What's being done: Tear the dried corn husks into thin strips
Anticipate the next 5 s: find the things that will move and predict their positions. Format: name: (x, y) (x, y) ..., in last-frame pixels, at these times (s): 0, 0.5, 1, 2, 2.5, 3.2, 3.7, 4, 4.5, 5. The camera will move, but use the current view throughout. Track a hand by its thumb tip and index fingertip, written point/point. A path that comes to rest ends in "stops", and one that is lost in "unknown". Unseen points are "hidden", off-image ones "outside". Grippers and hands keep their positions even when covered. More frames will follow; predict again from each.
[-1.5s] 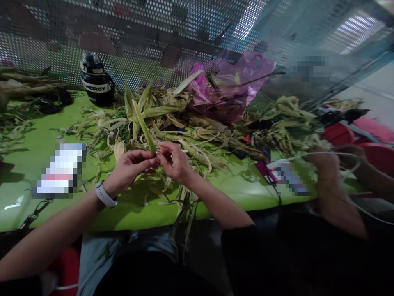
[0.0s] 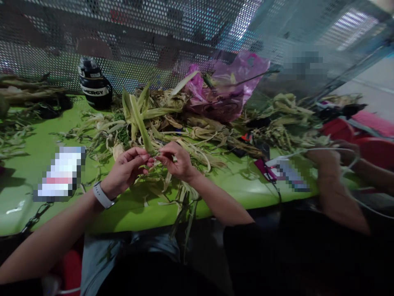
left hand: (150, 158)/(146, 155) (151, 160)/(149, 159) (153, 161)/(151, 159) (148, 159)/(146, 156) (152, 159)/(150, 159) (151, 157)/(149, 161) (155, 164)/(156, 158) (154, 161)/(151, 160) (153, 159)/(150, 161) (153, 159)/(147, 165)

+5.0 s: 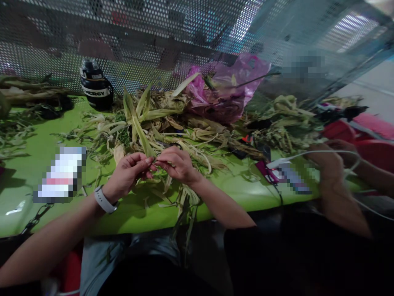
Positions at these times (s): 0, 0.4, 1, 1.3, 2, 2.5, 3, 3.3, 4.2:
left hand: (155, 161)/(148, 166) (153, 160)/(152, 164) (152, 158)/(152, 161) (152, 159)/(150, 163) (151, 160)/(150, 164) (156, 162)/(157, 167) (149, 158)/(149, 164) (150, 159)/(149, 163) (152, 157)/(149, 167)
right hand: (158, 165)/(155, 162) (157, 162)/(156, 161) (156, 159)/(157, 145) (157, 162)/(152, 160) (155, 160)/(155, 159) (153, 159)/(158, 154) (155, 162)/(151, 160) (155, 162)/(152, 162) (154, 160)/(152, 158)

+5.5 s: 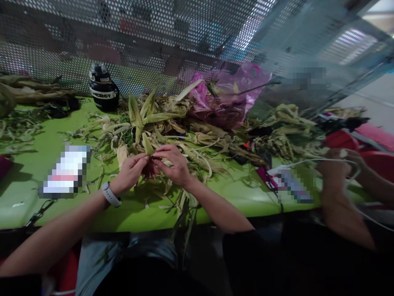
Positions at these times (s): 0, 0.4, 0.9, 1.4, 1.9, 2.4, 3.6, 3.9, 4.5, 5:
pale green corn husk: (149, 149) (150, 150) (150, 154) (154, 151) (157, 153) (155, 152) (154, 152) (153, 151) (152, 155) (156, 158)
left hand: (152, 157)/(154, 166) (151, 158)/(152, 170) (149, 165)/(156, 174) (154, 163)/(153, 161) (155, 163)/(151, 160) (153, 160)/(149, 158) (156, 162)/(154, 163) (155, 159)/(153, 160) (153, 159)/(150, 161) (160, 165)/(159, 167)
right hand: (156, 161)/(154, 157) (156, 162)/(156, 160) (154, 164)/(155, 157) (156, 159)/(160, 160) (157, 161)/(162, 161) (157, 163)/(159, 159) (157, 158)/(159, 147) (158, 157)/(158, 148) (158, 159)/(155, 159) (155, 160)/(164, 162)

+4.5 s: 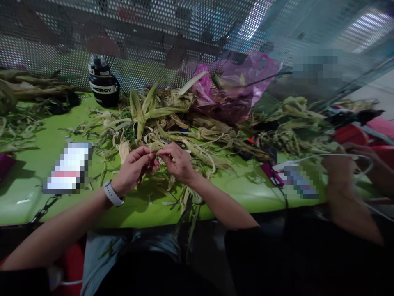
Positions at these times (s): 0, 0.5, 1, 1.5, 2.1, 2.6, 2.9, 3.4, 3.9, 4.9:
pale green corn husk: (155, 151) (159, 155) (163, 156) (165, 155) (159, 155) (158, 154) (157, 154) (160, 153) stops
left hand: (156, 155)/(152, 157) (163, 161)/(162, 163) (163, 163)/(161, 165) (163, 164)/(159, 163) (160, 159)/(154, 158) (159, 158)/(157, 153) (156, 155)/(154, 155) (160, 161)/(157, 157) (162, 163)/(154, 161) (157, 157)/(151, 155)
right hand: (160, 156)/(157, 155) (158, 156)/(167, 158) (167, 158)/(167, 157) (170, 159)/(167, 159) (162, 158)/(162, 155) (163, 156)/(161, 154) (161, 159)/(159, 154) (162, 154)/(164, 152) (164, 154)/(161, 154) (163, 158)/(159, 154)

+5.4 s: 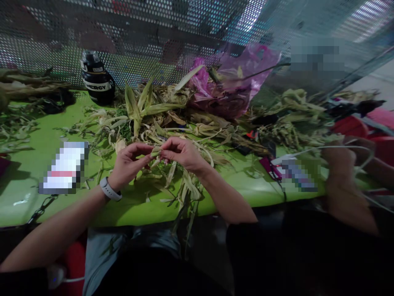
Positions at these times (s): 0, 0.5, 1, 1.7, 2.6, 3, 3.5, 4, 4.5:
pale green corn husk: (155, 153) (160, 161) (158, 157) (155, 153) (153, 152) (155, 153) (150, 156) (158, 146) (162, 144)
left hand: (155, 160)/(153, 149) (157, 169)/(158, 158) (154, 160)/(153, 158) (153, 156)/(151, 151) (152, 151)/(150, 149) (154, 155)/(152, 152) (134, 132)/(132, 131) (137, 135)/(134, 133) (149, 149)/(147, 146)
right hand: (160, 154)/(161, 152) (165, 163)/(164, 161) (163, 158)/(162, 158) (158, 151)/(160, 152) (156, 151)/(157, 151) (156, 150)/(159, 151) (154, 158)/(155, 157) (164, 141)/(167, 143) (172, 139)/(171, 138)

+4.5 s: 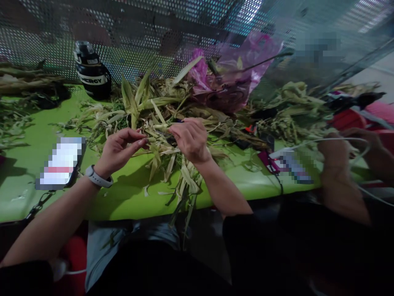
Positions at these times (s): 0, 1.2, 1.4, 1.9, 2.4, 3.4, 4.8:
pale green corn husk: (159, 138) (156, 147) (156, 147) (155, 149) (155, 149) (153, 152) (152, 149)
left hand: (146, 143)/(144, 140) (153, 153)/(152, 150) (154, 152)/(152, 150) (156, 152)/(152, 151) (155, 153)/(152, 153) (156, 154)/(157, 152) (147, 144)/(149, 141)
right hand: (169, 133)/(168, 132) (155, 139)/(159, 146) (156, 140)/(161, 145) (155, 142)/(160, 147) (155, 142)/(161, 147) (154, 144)/(157, 150) (158, 145)/(151, 143)

